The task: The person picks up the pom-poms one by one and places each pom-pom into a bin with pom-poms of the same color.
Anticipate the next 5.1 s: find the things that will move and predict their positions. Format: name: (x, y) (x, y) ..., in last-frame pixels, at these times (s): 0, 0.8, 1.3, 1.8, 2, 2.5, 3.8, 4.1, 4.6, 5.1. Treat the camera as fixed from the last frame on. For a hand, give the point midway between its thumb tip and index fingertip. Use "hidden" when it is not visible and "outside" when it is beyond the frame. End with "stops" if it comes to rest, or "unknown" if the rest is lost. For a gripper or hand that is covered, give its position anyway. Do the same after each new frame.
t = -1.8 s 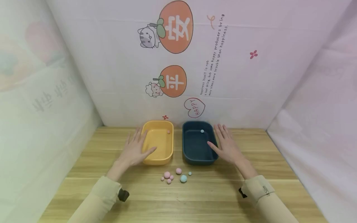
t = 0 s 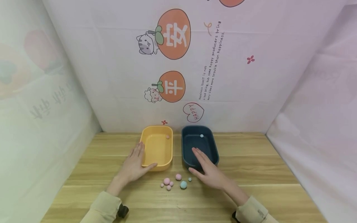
tiny pink pom-pom: (162, 185) (162, 185) (162, 185) (162, 185) (162, 185) (162, 186) (163, 180) (163, 179) (165, 174) (165, 170)
right hand: (194, 158) (183, 168) (170, 179) (167, 184) (168, 186) (166, 189) (165, 181) (166, 181) (168, 176) (168, 172)

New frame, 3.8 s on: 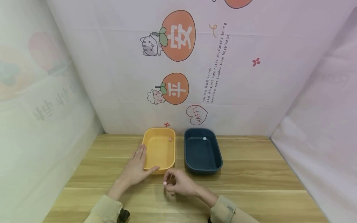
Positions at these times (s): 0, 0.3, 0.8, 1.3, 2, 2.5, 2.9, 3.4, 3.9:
tiny pink pom-pom: (165, 183) (166, 182) (167, 178) (168, 173) (169, 167) (170, 164) (171, 161) (171, 157) (168, 154)
right hand: (168, 185) (169, 185) (171, 180) (171, 176) (172, 168) (173, 166) (174, 162) (174, 158) (172, 155)

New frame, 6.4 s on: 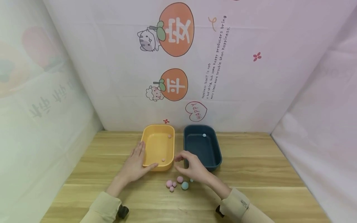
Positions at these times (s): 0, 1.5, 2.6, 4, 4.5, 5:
large pink pom-pom: (169, 184) (169, 184) (169, 183) (171, 177) (171, 170) (171, 160)
right hand: (178, 164) (170, 187) (172, 185) (173, 179) (173, 172) (173, 162)

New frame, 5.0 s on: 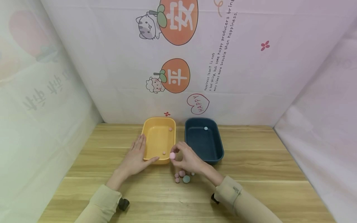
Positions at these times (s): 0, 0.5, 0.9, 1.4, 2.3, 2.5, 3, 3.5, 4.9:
large pink pom-pom: (172, 155) (169, 146) (169, 141) (166, 141) (170, 149) stops
right hand: (174, 157) (172, 148) (171, 142) (169, 141) (175, 146) (178, 148) (182, 155) (183, 166) (184, 175)

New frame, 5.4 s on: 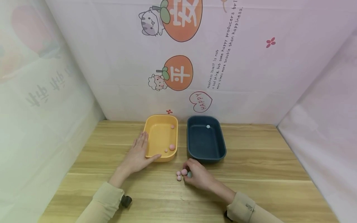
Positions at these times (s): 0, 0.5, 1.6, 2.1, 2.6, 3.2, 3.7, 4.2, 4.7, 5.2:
medium pink pom-pom: (184, 172) (184, 172) (177, 164) (174, 157) (170, 144) (168, 137) (165, 133) (167, 135) (170, 136) (172, 138)
right hand: (187, 173) (186, 174) (179, 166) (177, 159) (172, 146) (171, 138) (167, 135) (168, 135) (171, 141) (178, 153)

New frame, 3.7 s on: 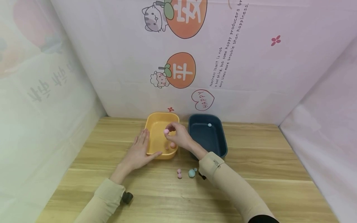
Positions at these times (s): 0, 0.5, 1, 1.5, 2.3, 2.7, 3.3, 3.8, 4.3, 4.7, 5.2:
medium pink pom-pom: (166, 131) (169, 133) (171, 134) (174, 136) stops
right hand: (169, 133) (170, 133) (172, 139) (179, 151) (185, 167) (186, 169) (184, 169) (181, 171) (182, 171) (178, 172) (178, 172)

